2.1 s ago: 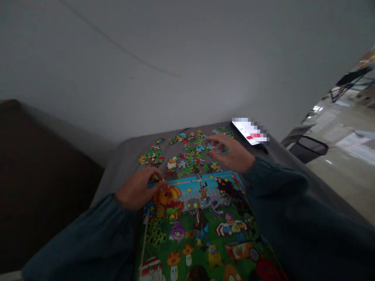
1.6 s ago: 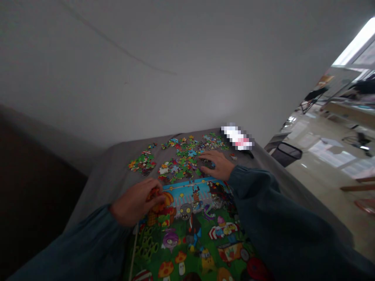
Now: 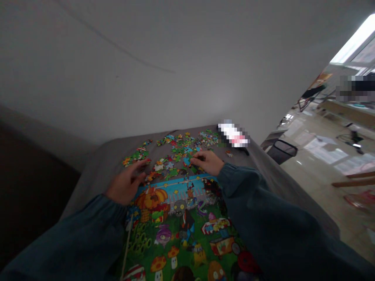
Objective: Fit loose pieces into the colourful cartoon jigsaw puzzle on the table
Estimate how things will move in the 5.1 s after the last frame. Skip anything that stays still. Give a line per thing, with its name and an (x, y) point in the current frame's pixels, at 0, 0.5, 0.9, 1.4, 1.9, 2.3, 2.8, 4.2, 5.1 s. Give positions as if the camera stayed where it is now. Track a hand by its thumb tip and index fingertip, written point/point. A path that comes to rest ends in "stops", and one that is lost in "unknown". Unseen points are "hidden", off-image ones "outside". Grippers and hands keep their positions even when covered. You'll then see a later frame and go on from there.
light blue puzzle piece: (187, 161) (172, 181) (159, 178) (164, 183) (163, 184) (165, 185) stops
left hand: (149, 171)/(147, 161) (175, 182)/(172, 178) (164, 179)/(157, 174) (168, 182)/(162, 182) (161, 178)/(162, 178) (165, 192)/(163, 186) (168, 195)/(169, 185) (143, 170)/(145, 164) (146, 172)/(150, 168)
right hand: (188, 160)/(191, 164) (175, 180)/(180, 184) (182, 174)/(185, 173) (183, 175)/(177, 175) (183, 177)/(177, 176) (183, 177)/(177, 178) (183, 178)/(176, 178) (199, 160)/(194, 155) (189, 159)/(187, 151)

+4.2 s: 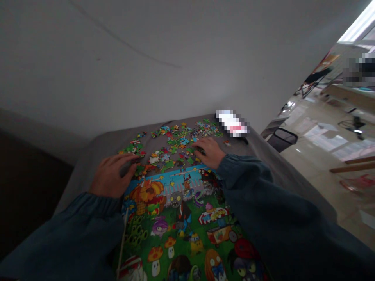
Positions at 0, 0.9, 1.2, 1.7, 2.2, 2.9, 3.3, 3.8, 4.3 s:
orange patterned puzzle piece: hidden (185, 145) (189, 142) (144, 198) (141, 199) (142, 194) stops
left hand: (136, 163)/(138, 157) (139, 165)/(144, 161) (138, 164)/(142, 161) (144, 187)/(149, 167) (142, 187)/(148, 166) (145, 182)/(149, 166) (142, 183)/(145, 165) (139, 180)/(132, 155) (145, 181)/(135, 154)
right hand: (195, 151)/(190, 146) (185, 150)/(184, 142) (192, 145)/(187, 143) (144, 207)/(145, 206) (144, 212)/(142, 210) (155, 199)/(146, 204) (198, 194)/(188, 180) (200, 167)/(194, 165) (181, 155)/(177, 151)

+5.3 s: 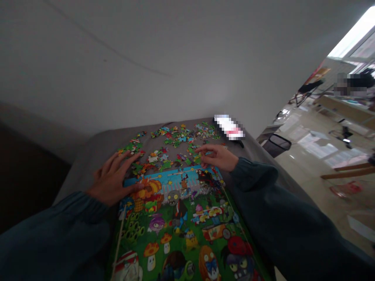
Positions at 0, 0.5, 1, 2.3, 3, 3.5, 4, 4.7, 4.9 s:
yellow-orange puzzle piece: hidden hidden hidden hidden hidden (187, 124) (184, 124) (147, 208) (148, 200)
right hand: (199, 160)/(194, 155) (198, 165)/(194, 163) (196, 165)/(191, 157) (192, 152)/(189, 150) (185, 124)/(182, 119) (187, 124)/(183, 122) (183, 127)/(181, 126) (143, 220)/(140, 218) (146, 214)/(144, 212)

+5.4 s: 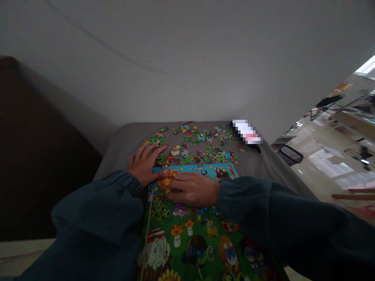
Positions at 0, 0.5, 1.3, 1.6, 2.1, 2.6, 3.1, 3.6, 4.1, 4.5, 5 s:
yellow-orange puzzle piece: (166, 185) (165, 186) (161, 186) (166, 182) (169, 182) (169, 179) stops
red-orange puzzle piece: hidden hidden hidden hidden hidden hidden (167, 159) (166, 158) (208, 178) (205, 182) (199, 189)
left hand: (165, 171)/(164, 147) (165, 172)/(164, 147) (163, 171)/(164, 148) (166, 172)/(164, 147) (166, 172)/(164, 147) (163, 169)/(162, 148) (163, 159)/(162, 151) (165, 155)/(160, 156) (210, 179)/(203, 182) (204, 181)/(203, 187) (198, 190)/(193, 197)
right hand: (170, 197)/(170, 196) (167, 195)/(166, 193) (163, 193)/(159, 188) (171, 205)/(170, 196) (172, 197)/(173, 194) (181, 194)/(168, 187) (218, 169)/(210, 169) (219, 174)/(210, 175) (211, 184)/(202, 177) (209, 181)/(203, 181) (209, 196)/(198, 184)

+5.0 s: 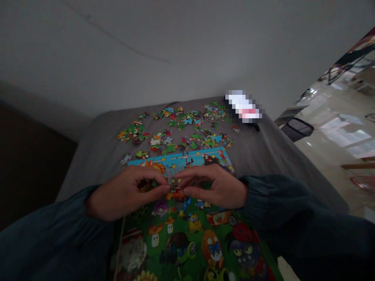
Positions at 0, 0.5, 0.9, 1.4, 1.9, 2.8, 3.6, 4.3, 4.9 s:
red-orange puzzle piece: (174, 186) (181, 183) (154, 177) (157, 171) (152, 171) (154, 174) stops
left hand: (172, 188)/(169, 195) (151, 166)/(151, 150) (152, 173)/(148, 142) (152, 172)/(149, 143) (149, 170)/(147, 142) (145, 146)/(142, 136) (159, 153)/(162, 152) (160, 159)/(162, 157) (145, 119)/(146, 114)
right hand: (184, 195)/(172, 181) (183, 183)/(179, 182) (155, 184)/(154, 184) (159, 174)/(157, 173) (155, 177)/(154, 176) (210, 149)/(202, 149) (205, 155)/(198, 155) (205, 157)/(197, 156) (203, 155)/(194, 154)

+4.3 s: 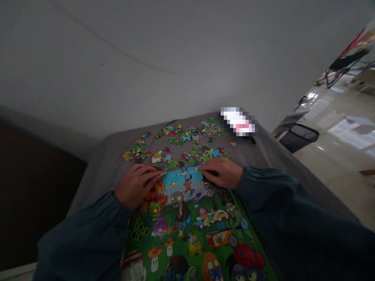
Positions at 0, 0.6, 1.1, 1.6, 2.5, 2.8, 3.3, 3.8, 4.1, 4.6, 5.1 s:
blue multicoloured puzzle piece: hidden hidden hidden hidden (180, 132) (171, 136) (131, 197) (133, 208) (131, 215) (131, 214) (131, 211)
left hand: (161, 177)/(163, 173) (147, 139)/(148, 134) (167, 149)/(173, 141) (177, 145)/(179, 134) (180, 139)/(178, 136) (169, 140)/(172, 137) (133, 197)/(137, 195) (132, 211)/(136, 204) (141, 228)/(138, 212) (141, 224)/(137, 210) (136, 215)/(133, 210)

